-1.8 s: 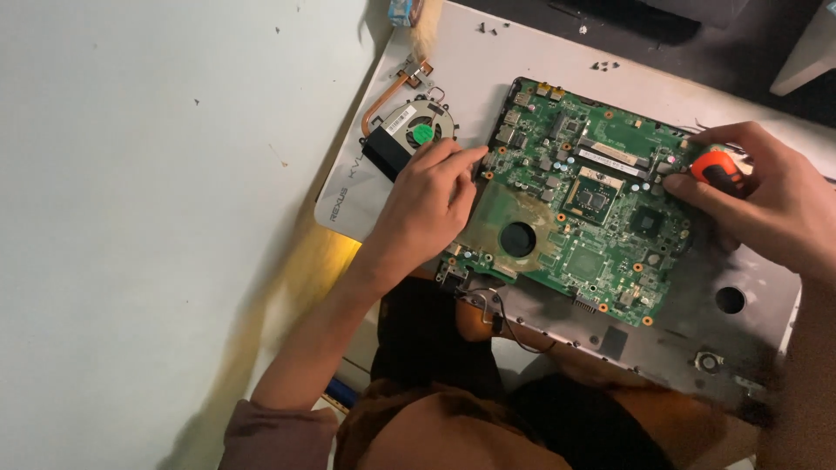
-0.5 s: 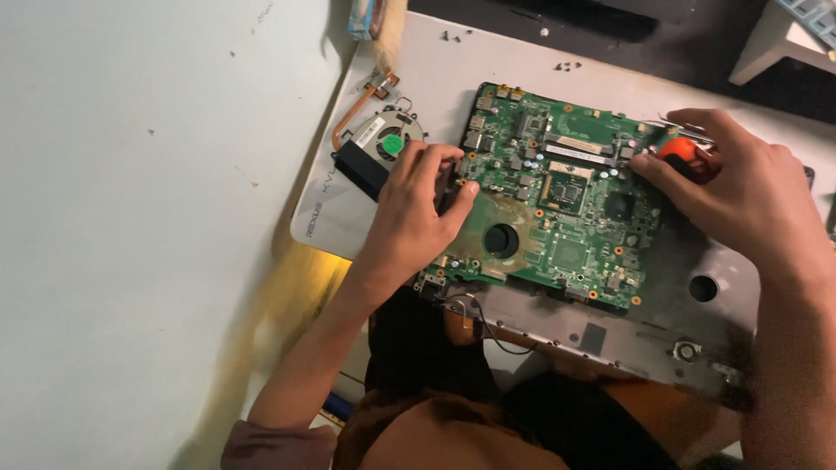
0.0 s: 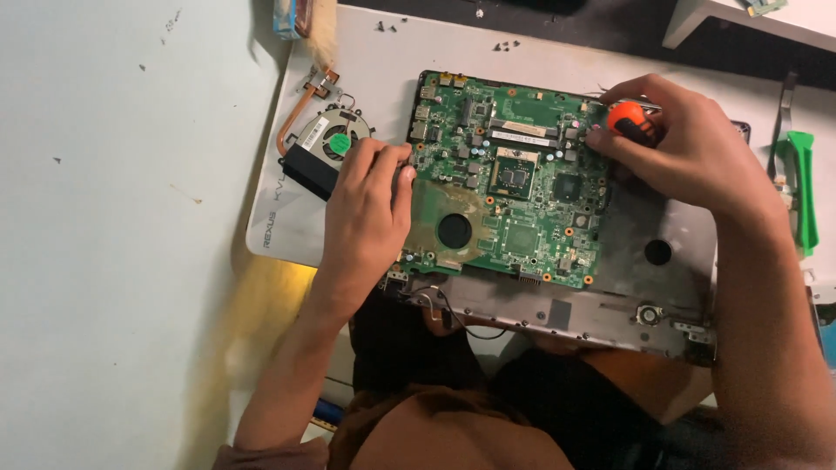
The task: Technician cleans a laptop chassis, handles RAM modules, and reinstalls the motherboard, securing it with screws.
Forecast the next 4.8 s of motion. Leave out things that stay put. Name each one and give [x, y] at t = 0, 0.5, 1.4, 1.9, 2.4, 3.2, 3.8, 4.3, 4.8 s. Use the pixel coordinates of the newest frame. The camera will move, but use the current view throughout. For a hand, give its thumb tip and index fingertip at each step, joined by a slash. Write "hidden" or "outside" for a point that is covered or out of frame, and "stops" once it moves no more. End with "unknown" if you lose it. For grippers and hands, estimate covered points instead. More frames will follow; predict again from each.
orange and black screwdriver: [628, 121] [629, 117] [624, 131] [624, 130] [625, 136] [615, 138] [619, 142] [620, 138] [627, 128]
left hand: [406, 169]/[409, 157] [411, 148]/[404, 149] [424, 163]/[409, 150] [423, 162]/[412, 156] [548, 79]/[538, 94] [565, 80]/[546, 84] [538, 80]/[515, 72] [550, 90]/[512, 99] [530, 83]/[531, 83]
right hand: [592, 139]/[607, 112] [591, 134]/[606, 104] [590, 149]/[603, 101] [590, 150]/[605, 104] [589, 156]/[607, 104] [587, 161]/[608, 108] [588, 159]/[607, 110] [589, 157]/[608, 107] [590, 150]/[611, 89]

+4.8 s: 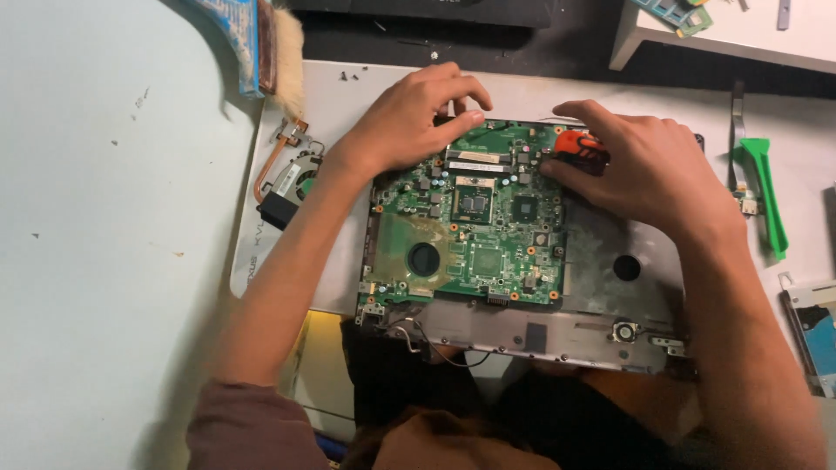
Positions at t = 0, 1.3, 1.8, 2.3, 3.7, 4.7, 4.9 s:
green laptop motherboard: [466, 211] [466, 211] [466, 211] [470, 201] stops
orange and black screwdriver: [579, 148] hidden hidden hidden [603, 107] [653, 104] [603, 95]
gray laptop chassis: [529, 244] [529, 244] [529, 244] [529, 244] [535, 225] stops
left hand: [480, 115]/[484, 114] [380, 87]/[378, 104] [381, 105]/[372, 122] [395, 163]/[379, 123] [401, 207]/[399, 97] [422, 113]/[428, 83] [403, 53]/[413, 55]

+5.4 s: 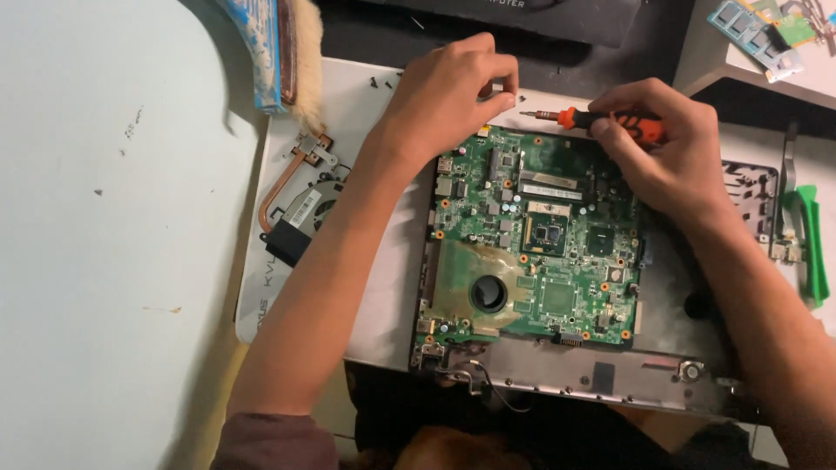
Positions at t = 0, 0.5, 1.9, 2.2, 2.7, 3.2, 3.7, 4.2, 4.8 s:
orange and black screwdriver: [601, 123] [600, 126] [613, 126] [616, 124] [619, 123] [626, 120] [626, 121] [625, 121] [639, 126]
small dark screw: hidden [519, 110] [530, 115] [532, 113] [535, 110] [538, 107] [539, 108] [539, 109] [555, 110]
left hand: [512, 96]/[504, 102] [514, 95]/[506, 102] [522, 115]/[527, 118] [528, 116]/[524, 115] [518, 107]/[513, 108] [533, 112]/[536, 109] [534, 112]/[533, 113] [537, 113]/[535, 116] [555, 113]/[555, 116]
right hand: [601, 123]/[600, 113] [597, 128]/[597, 114] [608, 128]/[607, 114] [613, 125]/[612, 113] [620, 124]/[617, 111] [625, 118]/[623, 108] [625, 120]/[624, 108] [622, 119]/[623, 107] [638, 125]/[642, 106]

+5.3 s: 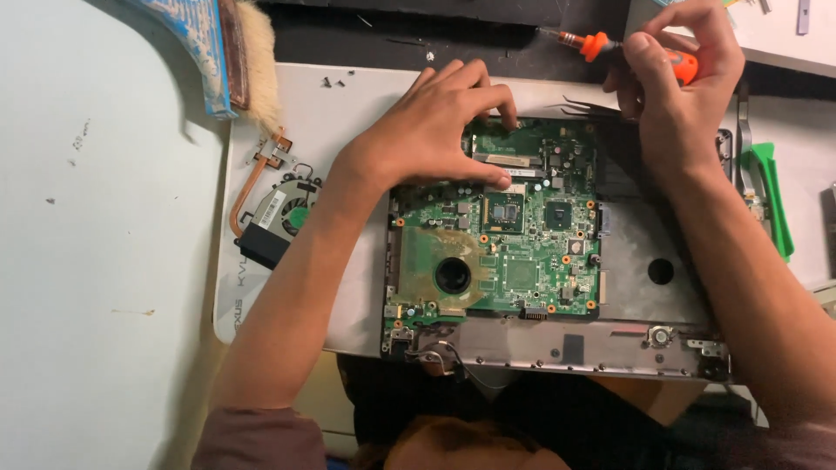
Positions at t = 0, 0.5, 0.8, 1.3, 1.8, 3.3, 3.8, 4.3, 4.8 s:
orange and black screwdriver: [627, 55] [619, 158] [539, 213] [507, 230] [493, 231] [489, 224] [486, 242] [485, 230] [491, 227]
small dark screw: [539, 30] [516, 198] [468, 240] [436, 254] [429, 266] hidden hidden hidden hidden
left hand: [505, 185]/[503, 136] [506, 188]/[491, 135] [505, 189]/[486, 132] [505, 187]/[487, 132] [497, 179]/[488, 136] [475, 255]/[483, 238] [470, 247]/[488, 232] [478, 271]/[480, 245] [467, 133]/[471, 133]
right hand: [630, 34]/[650, 37] [596, 132]/[620, 135] [507, 218]/[528, 215] [480, 230]/[501, 228] [465, 223]/[517, 208] [430, 233]/[497, 185] [444, 249]/[475, 179] [438, 232]/[527, 236] [460, 233]/[532, 228]

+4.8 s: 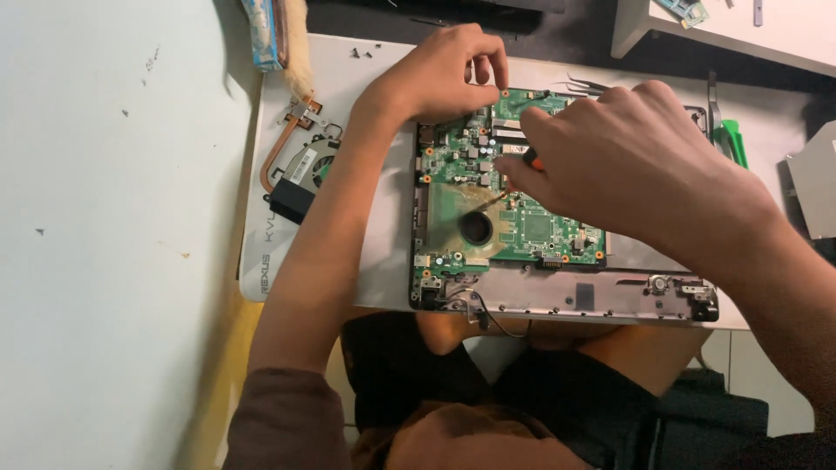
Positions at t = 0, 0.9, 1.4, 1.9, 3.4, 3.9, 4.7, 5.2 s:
orange and black screwdriver: [532, 161] [531, 157] [539, 156] [689, 36] [644, 38] stops
left hand: [497, 92]/[501, 91] [496, 97]/[497, 96] [496, 95]/[498, 95] [554, 106]/[570, 66] [580, 136]/[592, 93] [646, 83]/[621, 56] [642, 70]/[637, 65] [641, 90]/[638, 51]
right hand: [504, 166]/[568, 161] [501, 187]/[544, 145] [508, 193]/[530, 140] [668, 32]/[688, 24] [649, 26]/[669, 27] outside/[672, 13] [639, 7]/[670, 10] outside/[665, 11]

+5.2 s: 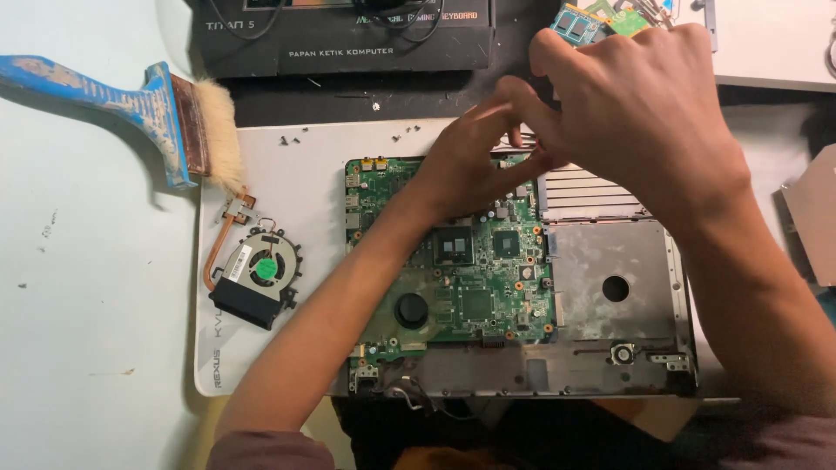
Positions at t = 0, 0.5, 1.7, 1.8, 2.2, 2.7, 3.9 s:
orange and black screwdriver: [553, 113] [549, 118] [534, 126] [544, 129] [651, 74] [571, 128] [575, 123]
left hand: [559, 166]/[550, 125] [528, 133]/[549, 119] [357, 119]/[376, 120] [363, 119]/[380, 125] [370, 109]/[379, 122] [402, 102]/[400, 105] unknown
right hand: [521, 75]/[569, 83] [551, 114]/[576, 107] [534, 126]/[560, 131] [526, 139]/[558, 125] [606, 69]/[625, 69] [578, 145]/[568, 115] [595, 136]/[574, 115]

